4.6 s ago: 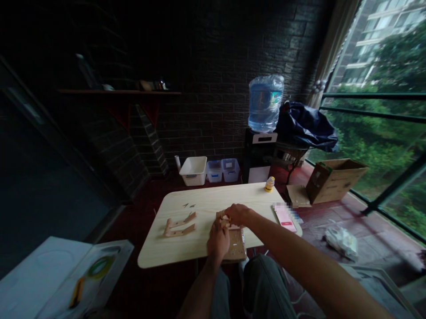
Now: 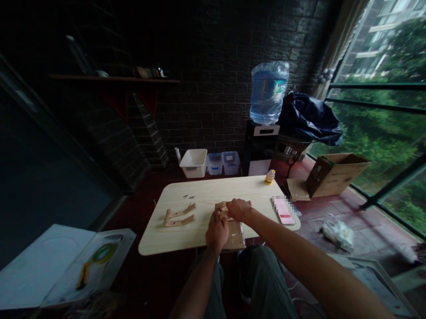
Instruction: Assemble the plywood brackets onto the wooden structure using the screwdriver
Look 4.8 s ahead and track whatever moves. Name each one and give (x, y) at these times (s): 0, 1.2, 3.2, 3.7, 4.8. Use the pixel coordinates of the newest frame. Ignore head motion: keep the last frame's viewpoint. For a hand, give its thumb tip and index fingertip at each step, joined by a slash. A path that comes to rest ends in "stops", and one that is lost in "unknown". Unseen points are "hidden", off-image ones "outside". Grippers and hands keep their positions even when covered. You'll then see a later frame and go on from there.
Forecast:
yellow and black screwdriver: hidden (229, 212) (234, 215) (239, 213) (257, 232)
left hand: (224, 218)/(220, 210) (222, 220)/(219, 211) (225, 219)/(220, 210) (225, 218)/(220, 210) (244, 221)/(242, 220)

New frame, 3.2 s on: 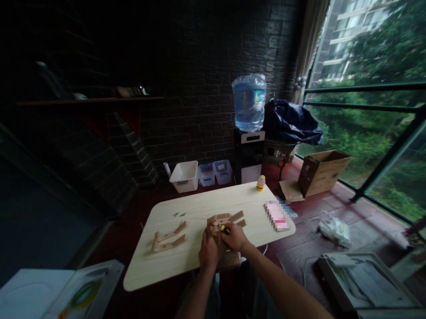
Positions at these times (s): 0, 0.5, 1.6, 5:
yellow and black screwdriver: (225, 229) (230, 226) (248, 245) (247, 236)
left hand: (217, 234)/(211, 225) (216, 234)/(211, 225) (232, 236)/(232, 234) (180, 219)/(178, 220)
right hand: (221, 234)/(220, 229) (228, 230)/(226, 226) (239, 245)/(239, 247) (250, 229)/(246, 242)

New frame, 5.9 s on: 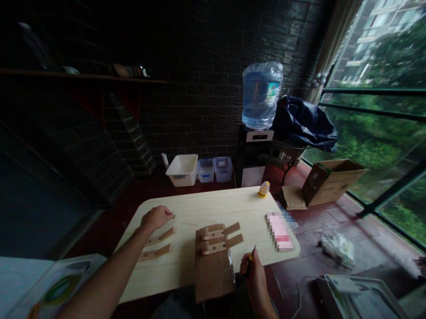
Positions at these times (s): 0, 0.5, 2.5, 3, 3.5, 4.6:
yellow and black screwdriver: (250, 261) (255, 279) (259, 271) (257, 263) (248, 252) (243, 250)
small metal screw: (174, 214) (214, 223) hidden hidden hidden hidden
left hand: (172, 216)/(170, 217) (216, 226)/(214, 226) (227, 250)/(230, 248) (225, 247)/(228, 246) (225, 243)/(225, 244) (224, 239)/(222, 240)
right hand: (255, 250)/(245, 262) (263, 267)/(250, 277) (266, 256)/(256, 275) (260, 247)/(254, 266) (254, 238)/(240, 244) (248, 237)/(233, 240)

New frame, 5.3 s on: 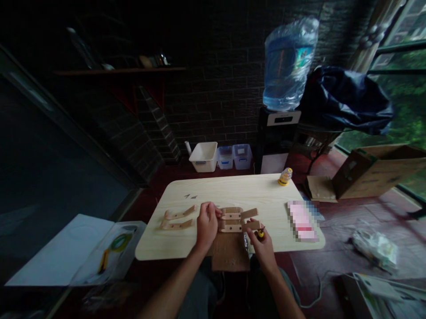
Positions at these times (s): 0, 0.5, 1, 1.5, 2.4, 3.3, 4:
yellow and black screwdriver: (261, 234) (254, 235) (254, 237) (262, 239) (279, 242) (271, 243) (263, 242)
left hand: (213, 205)/(216, 208) (209, 216)/(214, 220) (207, 218)/(211, 221) (241, 219)/(244, 218) (240, 228)/(245, 228) (243, 235)/(244, 235) (243, 232)/(242, 232)
right hand: (249, 229)/(250, 221) (246, 230)/(245, 232) (245, 233)/(245, 235) (252, 233)/(252, 229) (271, 237)/(266, 230) (261, 239)/(259, 235) (251, 238)/(251, 237)

